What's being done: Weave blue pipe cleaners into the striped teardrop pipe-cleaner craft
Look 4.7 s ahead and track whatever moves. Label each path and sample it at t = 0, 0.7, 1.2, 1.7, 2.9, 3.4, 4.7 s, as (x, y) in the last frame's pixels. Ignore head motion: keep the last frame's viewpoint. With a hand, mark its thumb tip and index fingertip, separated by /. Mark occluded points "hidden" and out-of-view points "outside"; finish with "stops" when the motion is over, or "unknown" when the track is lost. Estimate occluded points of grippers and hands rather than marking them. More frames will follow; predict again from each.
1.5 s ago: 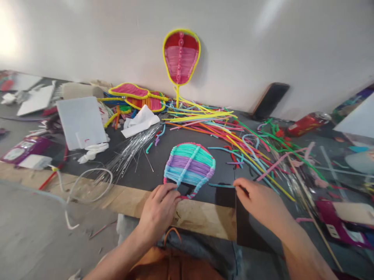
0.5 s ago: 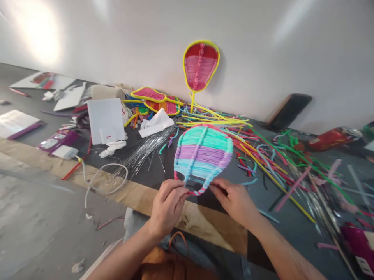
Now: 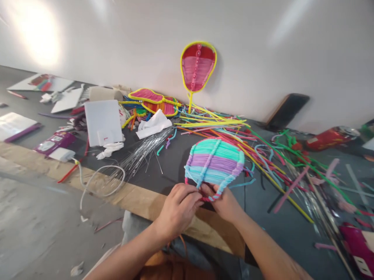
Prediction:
light blue pipe cleaner: (225, 187) (220, 189) (217, 218) (214, 214) (215, 212) (208, 189) (218, 168)
left hand: (200, 201)/(203, 198) (197, 172)/(199, 173) (200, 164)/(198, 166) (202, 177)/(202, 183) (202, 184)/(199, 183) (200, 185)/(196, 184) (206, 180)/(208, 181)
right hand: (200, 186)/(198, 193) (217, 198)/(211, 193) (207, 190)/(210, 193) (211, 184)/(209, 187) (207, 195)/(209, 199) (209, 193)/(205, 187) (240, 167)/(234, 163)

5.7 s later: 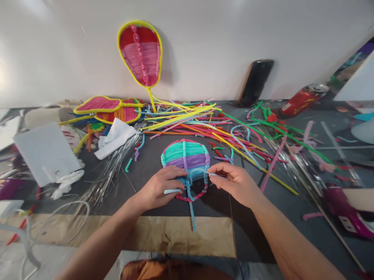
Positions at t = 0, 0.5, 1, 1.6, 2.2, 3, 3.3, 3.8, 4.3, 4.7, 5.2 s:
teal, purple and blue striped teardrop craft: (185, 164) (185, 165) (185, 164) (186, 164) (184, 165) (189, 160) (178, 146) (190, 159) (189, 159) (191, 162) (193, 162)
light blue pipe cleaner: (194, 173) (197, 168) (201, 173) (225, 170) (242, 199) (208, 195) (222, 199) (215, 214) stops
left hand: (179, 189)/(186, 191) (181, 185)/(185, 187) (180, 190)/(186, 187) (177, 187)/(185, 188) (170, 178)/(177, 181) (172, 169)/(174, 169) (168, 169)/(167, 160) (182, 179)/(175, 165) (178, 176)/(172, 161) (180, 177)/(174, 163) (177, 172)/(174, 160)
right hand: (212, 175)/(210, 172) (219, 163)/(212, 162) (231, 156)/(225, 158) (264, 150)/(255, 151) (262, 159)/(261, 140) (202, 188)/(193, 190) (207, 173)/(209, 159) (199, 175)/(203, 182) (200, 178)/(203, 183) (197, 177)/(204, 185) (197, 177)/(204, 187)

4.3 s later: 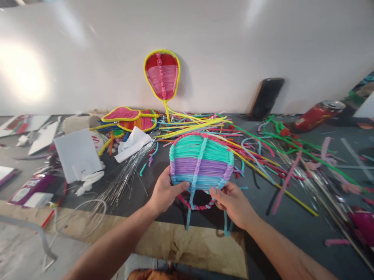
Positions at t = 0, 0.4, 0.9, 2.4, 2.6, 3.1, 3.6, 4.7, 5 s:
teal, purple and blue striped teardrop craft: (201, 167) (203, 170) (205, 170) (232, 151) (234, 156) (204, 136) (229, 151) (197, 177) (198, 178)
light blue pipe cleaner: (227, 226) (226, 226) (225, 225) (222, 212) (221, 214) (223, 212) (223, 212) (248, 227) (212, 214)
left hand: (190, 182)/(184, 167) (192, 184)/(187, 170) (189, 178)/(187, 167) (188, 180)/(191, 176) (184, 176)/(187, 177) (185, 175)/(184, 180) (193, 181)/(192, 186) (187, 190)/(189, 192) (210, 218)/(209, 205)
right hand: (212, 186)/(214, 192) (209, 185)/(215, 194) (209, 185)/(215, 196) (225, 176)/(216, 178) (221, 187)/(215, 174) (223, 173)/(218, 169) (224, 177)/(227, 183) (227, 193)/(216, 180) (216, 210)/(207, 205)

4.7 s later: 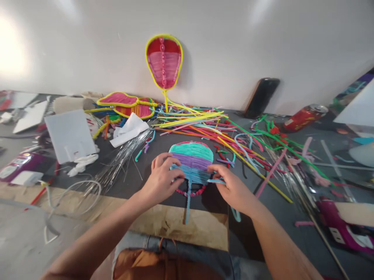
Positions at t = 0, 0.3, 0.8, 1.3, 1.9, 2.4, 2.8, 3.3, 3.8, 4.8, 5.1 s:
light blue pipe cleaner: (233, 208) (202, 197) (214, 171) (214, 169) (201, 177) (177, 170) (181, 170) (184, 168) (188, 179) (187, 174) (188, 173)
left hand: (180, 176)/(182, 178) (200, 199)/(200, 189) (181, 184)/(183, 184) (183, 185)/(185, 185) (172, 180)/(179, 180) (144, 164)/(149, 165) (171, 169)/(170, 152) (184, 170)/(188, 171) (186, 173)/(188, 175) (185, 173)/(187, 176) (185, 176)/(188, 176)
right hand: (217, 180)/(208, 168) (206, 195)/(198, 191) (210, 181)/(209, 185) (197, 186)/(199, 190) (205, 190)/(198, 180) (199, 188)/(195, 183) (201, 183)/(197, 182) (207, 178)/(205, 179) (213, 169)/(214, 174) (197, 170)/(196, 162) (193, 177)/(191, 171)

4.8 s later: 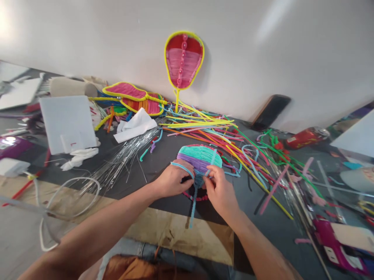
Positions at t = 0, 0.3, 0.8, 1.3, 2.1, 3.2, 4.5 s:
left hand: (194, 179)/(195, 182) (193, 182)/(195, 182) (193, 180)/(196, 180) (195, 177)/(197, 181) (197, 176)/(197, 179) (180, 167)/(179, 168) (178, 167)/(176, 167)
right hand: (205, 177)/(205, 168) (201, 184)/(199, 177) (207, 182)/(203, 187) (202, 181)/(199, 183) (202, 177)/(196, 172) (208, 185)/(202, 185) (229, 196)/(222, 189)

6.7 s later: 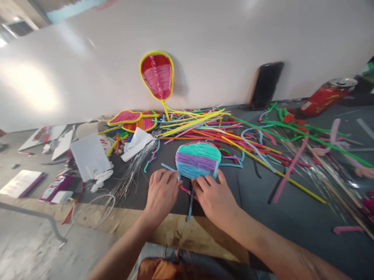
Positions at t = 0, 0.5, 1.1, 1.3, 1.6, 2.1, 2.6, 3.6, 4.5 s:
teal, purple and blue striped teardrop craft: (198, 164) (198, 165) (198, 159) (198, 159) (199, 157) (199, 158) (197, 160) (187, 156) (182, 151)
light blue pipe cleaner: (186, 175) (187, 175) (190, 172) (190, 173) (189, 172) (190, 173) (188, 174) (185, 173) (179, 171)
left hand: (179, 182)/(180, 173) (177, 176)/(178, 180) (178, 169)/(178, 166) (179, 169)/(178, 167) (179, 169)/(178, 166) (181, 168)/(179, 166) (182, 170)/(184, 166) (179, 169)/(179, 166) (171, 166)/(174, 165)
right hand: (197, 191)/(192, 181) (196, 190)/(192, 181) (197, 189)/(190, 177) (197, 189)/(190, 177) (198, 189)/(190, 177) (200, 189)/(190, 176) (199, 184)/(194, 177) (209, 170)/(206, 169) (205, 174)/(199, 175)

